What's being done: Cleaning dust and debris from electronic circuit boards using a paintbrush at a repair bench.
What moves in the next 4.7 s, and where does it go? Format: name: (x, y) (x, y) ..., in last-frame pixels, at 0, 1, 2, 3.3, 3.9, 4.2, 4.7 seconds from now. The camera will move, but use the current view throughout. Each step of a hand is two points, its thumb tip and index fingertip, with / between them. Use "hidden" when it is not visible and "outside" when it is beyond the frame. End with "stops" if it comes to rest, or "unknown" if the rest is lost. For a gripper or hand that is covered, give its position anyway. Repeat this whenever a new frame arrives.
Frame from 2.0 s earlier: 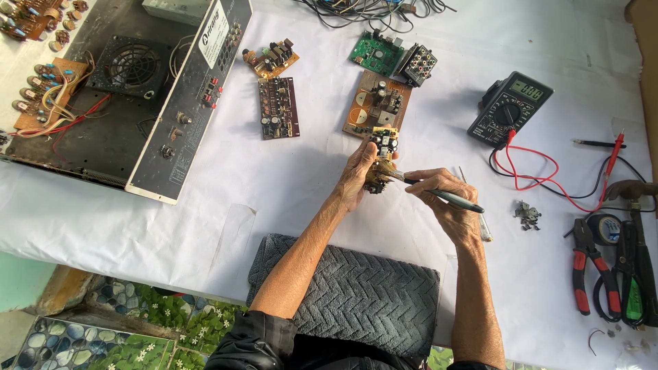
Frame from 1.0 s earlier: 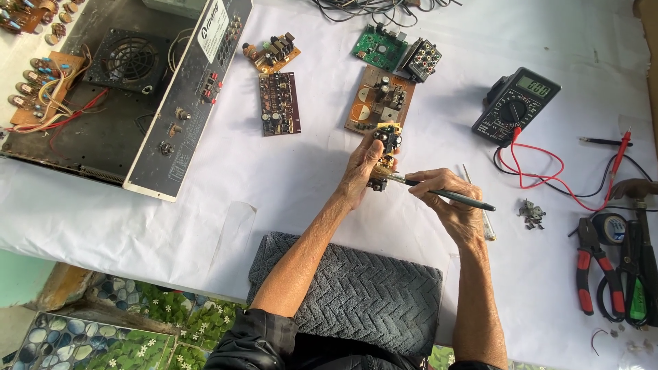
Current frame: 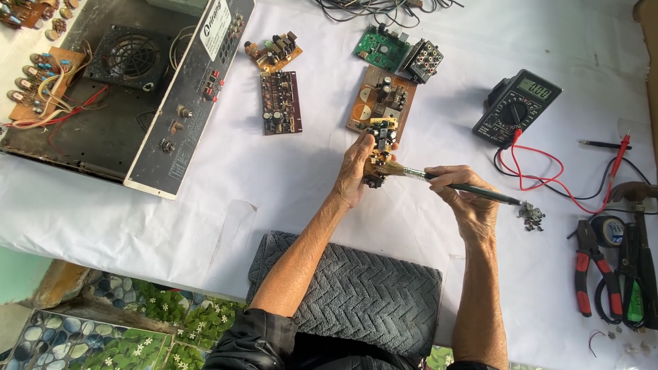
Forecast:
small yellow circuit board: (379, 153) (382, 153) (378, 151) (396, 167) (388, 157) stops
black-handled paintbrush: (448, 183) (451, 176) (464, 174) (489, 173) (450, 171) (434, 173) (433, 173)
left hand: (369, 134)/(383, 125) (377, 127)/(382, 122) (365, 135)/(380, 126) (394, 150)/(408, 141) (377, 137)/(396, 140) (377, 137)/(396, 141) (383, 139)/(397, 136)
right hand: (431, 183)/(433, 183) (430, 169)/(436, 166) (451, 163)/(452, 164) (485, 162)/(484, 163) (439, 166)/(433, 161) (426, 172)/(423, 165) (426, 173)/(421, 170)

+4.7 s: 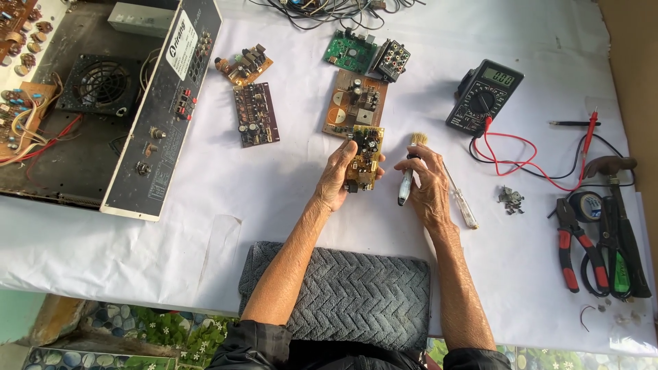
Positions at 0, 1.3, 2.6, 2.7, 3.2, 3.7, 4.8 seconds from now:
left hand: (355, 141)/(370, 137) (359, 144)/(371, 138) (364, 147)/(375, 140) (364, 147)/(375, 139) (367, 148)/(376, 138) (367, 147)/(378, 139) (357, 141)/(368, 135)

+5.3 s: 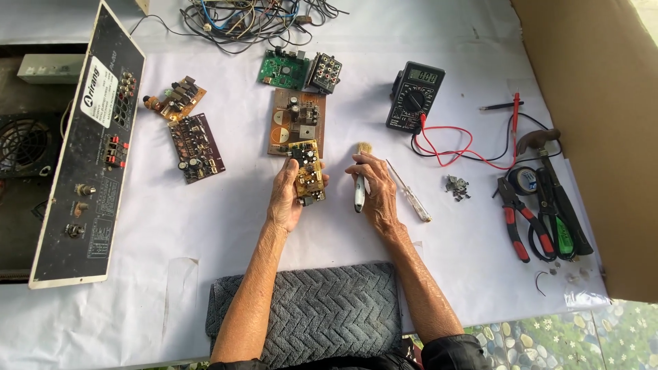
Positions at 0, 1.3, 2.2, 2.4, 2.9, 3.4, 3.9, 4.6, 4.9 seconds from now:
black-handled paintbrush: (361, 178) (361, 177) (404, 169) (425, 164) (500, 158) (480, 138) (485, 128) (504, 97) (489, 91)
right hand: (353, 170)/(348, 171) (353, 171)/(348, 170) (397, 154)/(400, 163) (452, 153)/(423, 159) (514, 168)/(512, 160) (494, 153)/(492, 142) (496, 138)/(494, 129) (521, 112)/(521, 104) (516, 108)/(505, 101)

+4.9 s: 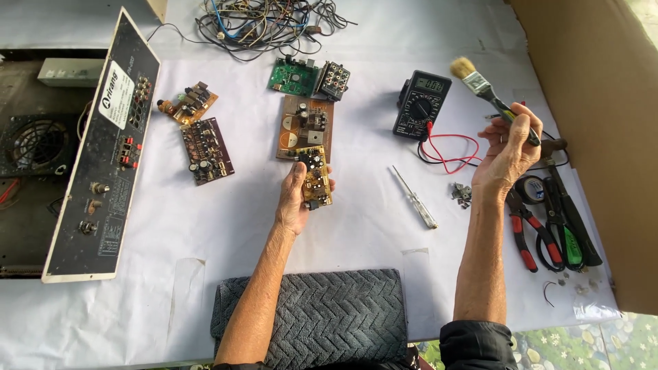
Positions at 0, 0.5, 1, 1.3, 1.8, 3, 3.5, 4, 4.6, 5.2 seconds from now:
black-handled paintbrush: (496, 101) (391, 130) (384, 129) (381, 127) (381, 128) (470, 125) (485, 115) (468, 122) (371, 172) (386, 175)
right hand: (523, 117)/(512, 111) (390, 134)/(386, 130) (377, 144)/(374, 134) (373, 145)/(369, 135) (375, 150)/(369, 141) (490, 118)/(475, 120) (494, 111)/(488, 112) (505, 115)/(485, 122) (387, 163)/(378, 169) (402, 165)/(393, 172)

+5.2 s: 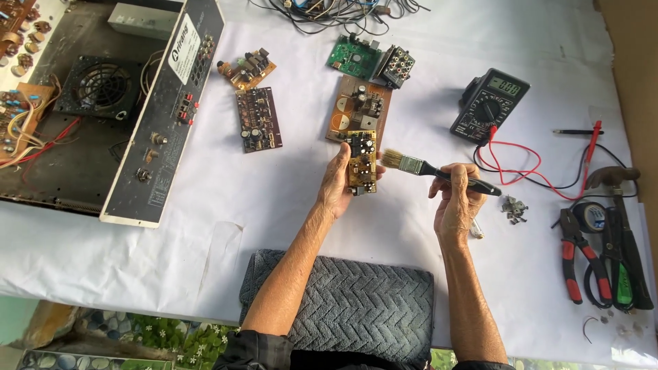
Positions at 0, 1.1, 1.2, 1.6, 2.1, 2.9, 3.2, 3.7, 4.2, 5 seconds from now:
black-handled paintbrush: (440, 174) (409, 192) (405, 193) (413, 191) (416, 189) (424, 190) (418, 194) (424, 195) (404, 199) (404, 198)
right hand: (461, 166)/(448, 171) (404, 197)/(405, 194) (398, 199)/(398, 196) (402, 196)/(402, 192) (406, 191)/(406, 188) (418, 191)/(417, 191) (415, 195)/(414, 196) (424, 198)/(420, 198) (399, 204)/(398, 204) (400, 202)/(399, 202)

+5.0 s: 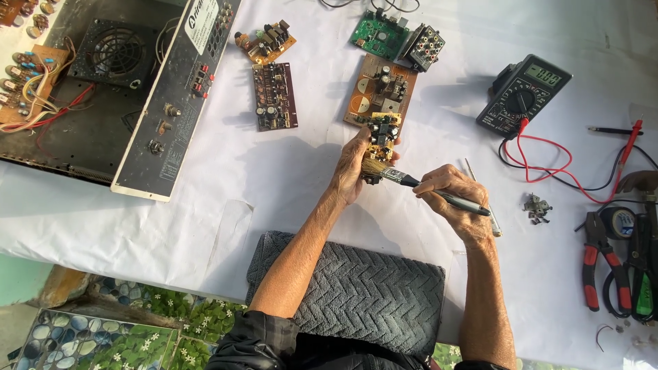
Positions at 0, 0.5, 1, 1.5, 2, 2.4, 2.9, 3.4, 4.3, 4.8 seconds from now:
small yellow circuit board: (379, 148) (380, 148) (380, 147) (373, 143) (373, 143) (372, 142) (371, 141) (385, 152) (391, 159) (391, 161)
black-handled paintbrush: (425, 188) (424, 191) (426, 187) (428, 186) (439, 178) (461, 171) (458, 168) (462, 165) (475, 162) (466, 165)
left hand: (367, 129)/(387, 127) (364, 128)/(386, 127) (366, 130)/(385, 127) (357, 127)/(376, 120) (356, 125)/(381, 122) (352, 123)/(381, 119) (350, 123)/(378, 117) (371, 128)/(394, 133) (386, 138)/(401, 130) (389, 142)/(404, 134)
right hand: (419, 192)/(418, 192) (418, 196)/(416, 194) (421, 192)/(419, 191) (422, 189)/(421, 189) (435, 179)/(433, 178) (468, 169)/(457, 167) (473, 163)/(456, 164) (475, 163)/(458, 161) (491, 164)/(474, 160) (478, 165)/(465, 162)

